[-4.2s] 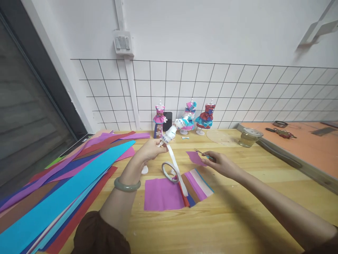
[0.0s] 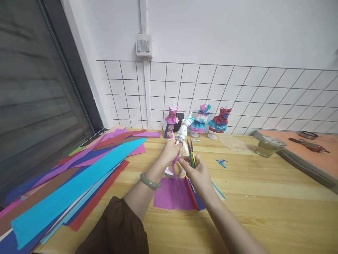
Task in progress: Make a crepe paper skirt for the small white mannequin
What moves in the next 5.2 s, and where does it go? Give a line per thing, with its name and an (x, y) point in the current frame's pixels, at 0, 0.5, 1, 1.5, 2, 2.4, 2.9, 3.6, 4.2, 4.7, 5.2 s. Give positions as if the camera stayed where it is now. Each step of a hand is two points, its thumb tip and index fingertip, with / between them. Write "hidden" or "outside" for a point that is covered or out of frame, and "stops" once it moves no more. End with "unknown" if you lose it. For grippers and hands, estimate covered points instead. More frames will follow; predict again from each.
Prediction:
small white mannequin: (181, 136) (183, 137) (186, 139) (186, 139) (186, 139) (186, 138) (186, 138) (190, 145) (190, 146) (192, 147) (190, 145)
yellow-handled thread snips: (192, 155) (236, 168) (264, 185) (261, 175) (232, 161) (219, 142) (210, 145) (207, 153) (202, 153) (201, 154) (196, 155)
small purple crepe paper piece: (175, 167) (205, 190) (259, 202) (262, 195) (234, 174) (224, 153) (233, 165) stops
white tape backing strip: (186, 150) (190, 160) (191, 168) (191, 168) (190, 168) (190, 169) (190, 170) (190, 176) (190, 177) (190, 178) (194, 178)
left hand: (183, 144)/(181, 146) (185, 146)/(184, 148) (189, 150)/(184, 151) (188, 149)/(184, 151) (187, 150)/(183, 151) (188, 149)/(181, 150) (188, 149)/(181, 150) (196, 157)/(188, 158) (196, 160)/(189, 160) (196, 163)/(189, 162) (194, 161)/(186, 158)
right hand: (181, 158)/(184, 159) (223, 175)/(226, 178) (259, 190)/(257, 190) (256, 179)/(261, 185) (228, 168)/(230, 166) (216, 151)/(217, 145) (203, 146)/(207, 149) (207, 150)/(206, 159) (202, 149)/(205, 161) (199, 151)/(203, 160) (198, 153)/(207, 161)

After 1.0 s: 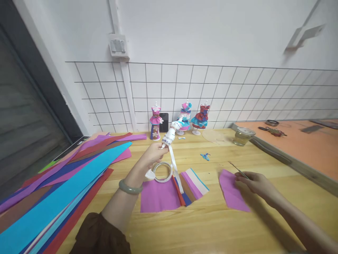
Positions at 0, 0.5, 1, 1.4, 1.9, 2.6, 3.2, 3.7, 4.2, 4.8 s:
small white mannequin: (168, 139) (168, 139) (168, 139) (168, 138) (167, 138) (172, 145) (172, 146) (174, 146) (172, 145) (169, 143)
yellow-handled thread snips: (240, 172) (238, 163) (214, 154) (201, 138) (193, 142) (188, 150) (183, 151) (182, 152) (178, 153) (192, 157)
small purple crepe paper piece: (233, 190) (235, 183) (210, 167) (199, 149) (203, 161) stops
white tape backing strip: (175, 167) (175, 167) (174, 168) (174, 168) (174, 169) (174, 175) (173, 177) (174, 177) (177, 176) (176, 174)
left hand: (171, 150)/(167, 151) (171, 149)/(167, 151) (170, 150)/(166, 151) (170, 148)/(165, 151) (170, 149)/(164, 150) (178, 156)/(171, 158) (178, 159)/(172, 159) (178, 161)/(172, 161) (177, 160)/(169, 158) (174, 158)/(168, 156)
right hand: (237, 177)/(235, 178) (234, 168)/(238, 173) (211, 161)/(213, 159) (199, 147)/(200, 141) (187, 144)/(191, 146) (186, 147)/(188, 157) (182, 148)/(188, 158) (180, 150)/(185, 158) (180, 152)/(189, 158) (186, 163)/(186, 159)

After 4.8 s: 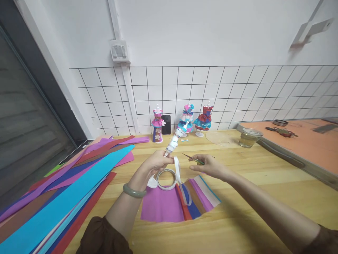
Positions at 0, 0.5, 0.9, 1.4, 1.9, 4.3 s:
small white mannequin: (171, 147) (168, 144) (172, 146) (174, 147) (172, 145) (161, 144)
yellow-handled thread snips: (195, 160) (185, 161) (189, 165) (185, 165) (213, 166) (233, 174)
left hand: (177, 162)/(171, 160) (174, 158)/(169, 157) (176, 161)/(173, 159) (178, 163)/(174, 161) (177, 161)/(172, 160) (167, 155)/(165, 156)
right hand: (189, 167)/(189, 163) (186, 159)/(184, 170) (190, 158)/(190, 175) (185, 158)/(187, 174) (215, 166)/(217, 174) (209, 214)/(209, 224)

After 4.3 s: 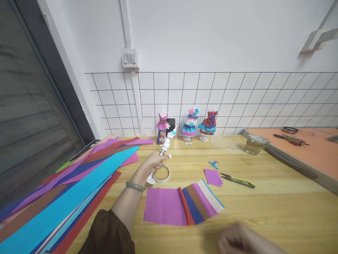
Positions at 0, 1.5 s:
right hand: (212, 219)/(212, 228) (190, 163)/(189, 167)

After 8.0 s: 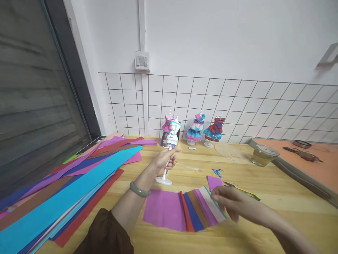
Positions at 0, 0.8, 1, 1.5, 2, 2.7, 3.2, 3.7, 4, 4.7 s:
small white mannequin: (171, 141) (162, 141) (165, 150) (167, 154) (183, 167) (162, 153) stops
multicolored striped crepe paper panel: (184, 210) (188, 205) (187, 202) (191, 197) (194, 200) (177, 196) (176, 196) stops
small purple crepe paper piece: (214, 183) (207, 178) (205, 177) (201, 174) (193, 174) (205, 175) (209, 171) (200, 177) (203, 180) (205, 179)
left hand: (176, 149)/(180, 151) (169, 150)/(168, 154) (172, 158)/(171, 155) (178, 168)/(176, 166) (194, 192)/(191, 181) (172, 171)/(170, 164) stops

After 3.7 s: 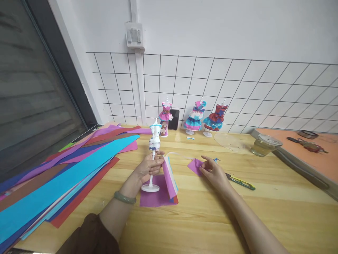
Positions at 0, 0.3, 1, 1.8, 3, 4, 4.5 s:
small white mannequin: (155, 143) (155, 144) (156, 144) (170, 152) (165, 149) (163, 148) (161, 148)
multicolored striped crepe paper panel: (166, 185) (167, 185) (166, 184) (182, 191) (181, 185) (180, 181) (198, 176)
left hand: (164, 161)/(164, 154) (164, 161)/(164, 155) (165, 162)/(165, 156) (179, 175)/(179, 165) (177, 169)/(174, 162) (175, 166)/(172, 160) (165, 154)/(170, 158)
right hand: (200, 167)/(201, 157) (201, 168)/(201, 155) (208, 162)/(210, 151) (188, 177)/(187, 178) (196, 171)/(192, 163) (201, 165)/(200, 167) (229, 159)/(228, 152)

